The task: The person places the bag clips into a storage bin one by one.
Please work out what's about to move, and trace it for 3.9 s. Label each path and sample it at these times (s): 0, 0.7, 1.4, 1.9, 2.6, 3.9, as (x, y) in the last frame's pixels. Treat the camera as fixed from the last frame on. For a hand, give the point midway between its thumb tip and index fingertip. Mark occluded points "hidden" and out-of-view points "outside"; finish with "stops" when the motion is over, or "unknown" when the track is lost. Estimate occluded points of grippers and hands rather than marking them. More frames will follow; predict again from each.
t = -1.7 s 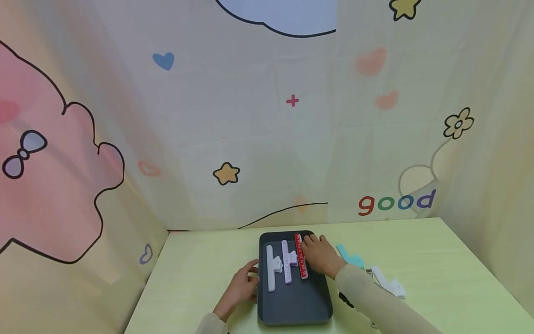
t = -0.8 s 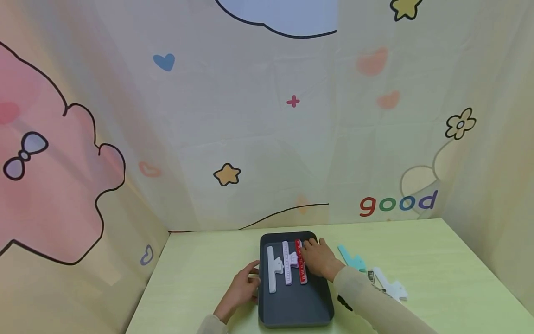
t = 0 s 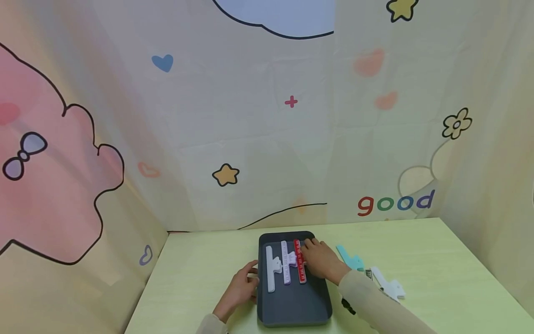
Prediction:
right hand: (305, 250) (309, 246) (335, 246) (348, 251) (351, 256) (350, 257)

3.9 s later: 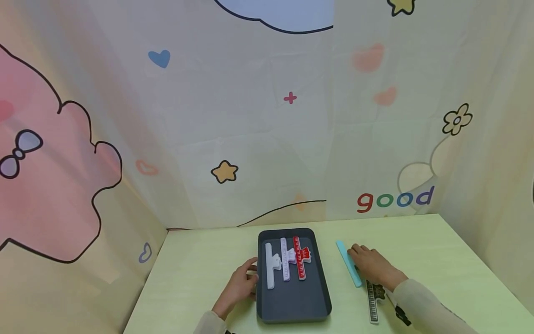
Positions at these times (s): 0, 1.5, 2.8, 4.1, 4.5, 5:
turquoise bag clip: (350, 263) (329, 251) (288, 263) (272, 284) (269, 285) (266, 283)
right hand: (349, 254) (331, 243) (294, 253) (277, 272) stops

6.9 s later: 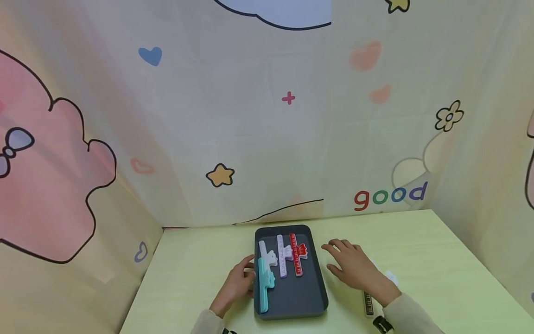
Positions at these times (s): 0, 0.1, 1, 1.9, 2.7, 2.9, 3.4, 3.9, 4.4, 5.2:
black patterned bag clip: (369, 299) (369, 299) (369, 299) (365, 288) (360, 286) (360, 286) (358, 279) (351, 271) (345, 261) (327, 253)
right hand: (323, 251) (329, 251) (359, 259) (364, 275) (361, 278) (360, 277) (357, 270) (350, 261) (344, 252) (329, 245)

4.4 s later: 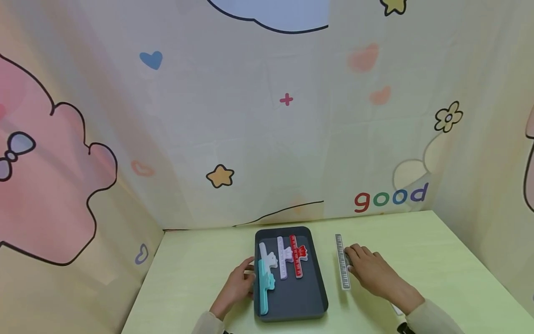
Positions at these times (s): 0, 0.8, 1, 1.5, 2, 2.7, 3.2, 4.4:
black patterned bag clip: (343, 262) (326, 254) (323, 252) (314, 252) (303, 257) (291, 268) (285, 276) (283, 284)
right hand: (344, 253) (329, 246) (325, 245) (317, 245) (307, 248) (295, 258) (290, 265) (287, 271)

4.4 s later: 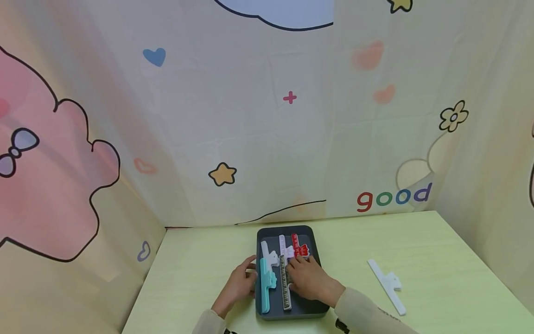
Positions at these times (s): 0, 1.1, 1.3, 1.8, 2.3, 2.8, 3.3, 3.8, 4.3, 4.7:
right hand: (289, 270) (288, 264) (294, 259) (313, 252) (335, 249) (356, 250) (370, 255) (381, 263) (384, 269) (381, 273)

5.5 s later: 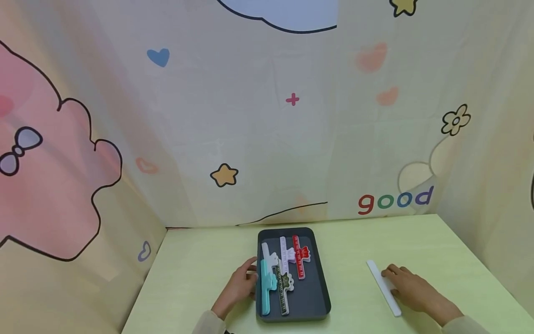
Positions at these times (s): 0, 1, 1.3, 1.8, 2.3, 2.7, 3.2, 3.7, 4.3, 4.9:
white bag clip: (384, 288) (364, 277) (359, 275) (345, 271) (332, 266) (322, 267) (310, 269) (302, 277) (299, 279) (296, 279)
right hand: (380, 278) (364, 267) (359, 263) (346, 260) (334, 256) (326, 256) (314, 259) (307, 265) (304, 267) (300, 269)

